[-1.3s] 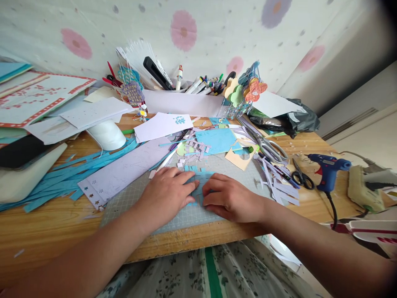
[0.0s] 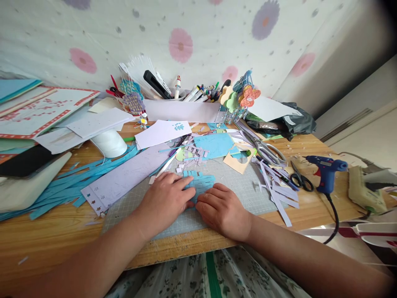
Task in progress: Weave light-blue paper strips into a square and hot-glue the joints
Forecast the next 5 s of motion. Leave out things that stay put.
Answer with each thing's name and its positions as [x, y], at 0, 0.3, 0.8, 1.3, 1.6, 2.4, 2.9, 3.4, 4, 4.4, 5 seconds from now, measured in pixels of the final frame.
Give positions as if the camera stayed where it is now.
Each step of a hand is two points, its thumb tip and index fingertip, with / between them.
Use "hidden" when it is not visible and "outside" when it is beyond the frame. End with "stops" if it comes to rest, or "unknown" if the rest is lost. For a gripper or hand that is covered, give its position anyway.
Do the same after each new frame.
left hand: [190, 201]/[189, 197] [190, 202]/[190, 196] [194, 203]/[192, 197] [195, 202]/[192, 196] [196, 202]/[199, 185] [196, 202]/[201, 189] [196, 203]/[202, 189] [196, 202]/[201, 189] [195, 201]/[202, 188] [196, 201]/[200, 185] [180, 201]/[184, 195]
right hand: [198, 206]/[204, 212] [203, 201]/[201, 201] [204, 176]/[200, 176] [203, 172]/[200, 175] [202, 171]/[199, 173] [202, 171]/[198, 174] [200, 173]/[198, 174] [210, 207]/[203, 205] [209, 214]/[200, 204] [209, 213]/[199, 205] [209, 200]/[202, 198]

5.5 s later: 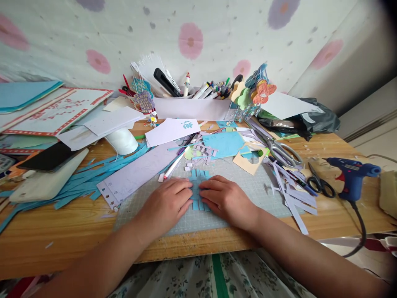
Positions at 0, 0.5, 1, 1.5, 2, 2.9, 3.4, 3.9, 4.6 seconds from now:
black smartphone: [50, 157] [50, 157] [50, 157] [50, 157] [50, 157] [50, 157] [50, 157] [59, 144] [60, 162]
white power bank: [47, 181] [47, 181] [47, 181] [47, 181] [47, 181] [47, 181] [47, 181] [56, 180] [39, 199]
left hand: [190, 197]/[193, 198] [190, 196]/[192, 200] [190, 197]/[194, 194] [191, 196]/[193, 198] [191, 196]/[195, 196] [158, 198]/[166, 195] [51, 169]/[51, 163] [82, 145]/[68, 140] [55, 178]/[45, 150]
right hand: [203, 197]/[201, 200] [202, 196]/[200, 199] [218, 196]/[212, 191] [216, 194]/[211, 195] [215, 194]/[211, 195] [232, 189]/[223, 184] [231, 199]/[222, 196] [229, 195]/[220, 191] [229, 196]/[219, 192]

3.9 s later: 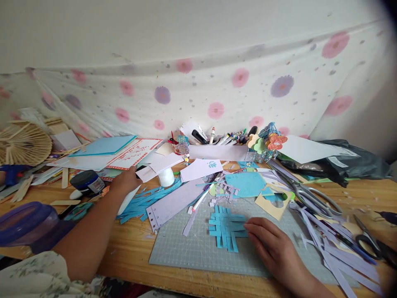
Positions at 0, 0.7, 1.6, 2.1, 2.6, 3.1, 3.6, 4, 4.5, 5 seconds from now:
black smartphone: [134, 175] [132, 186] [147, 198] stops
white power bank: [128, 199] [118, 212] [144, 228] [143, 229] stops
left hand: [145, 176]/[138, 172] [129, 198]/[128, 178] [140, 223]/[134, 207] [139, 224]/[133, 208] [139, 223]/[133, 207] [135, 207]/[137, 199] [147, 214]/[141, 203] [143, 217]/[144, 215] stops
right hand: [252, 234]/[243, 228] [252, 235]/[243, 229] [151, 200]/[161, 185] [142, 210]/[151, 188] [143, 207]/[153, 188] [219, 209]/[214, 199] [232, 209]/[229, 200] stops

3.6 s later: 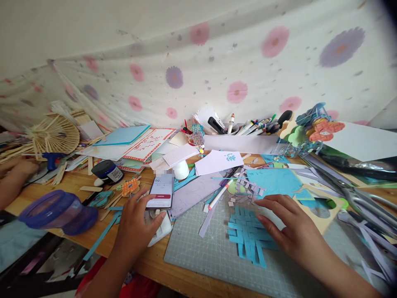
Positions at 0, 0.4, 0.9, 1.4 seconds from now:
left hand: [161, 210]/[155, 197] [157, 212]/[158, 210] stops

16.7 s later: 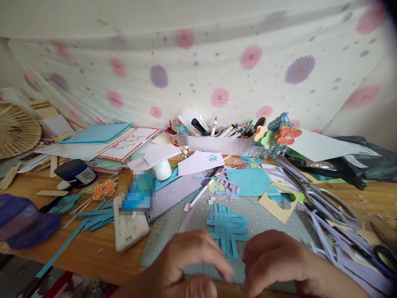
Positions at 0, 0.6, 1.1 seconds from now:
left hand: [211, 296]/[223, 289] [139, 202]/[139, 191] [144, 205]/[144, 192]
right hand: outside [251, 268]/[241, 254] [248, 257]/[242, 249]

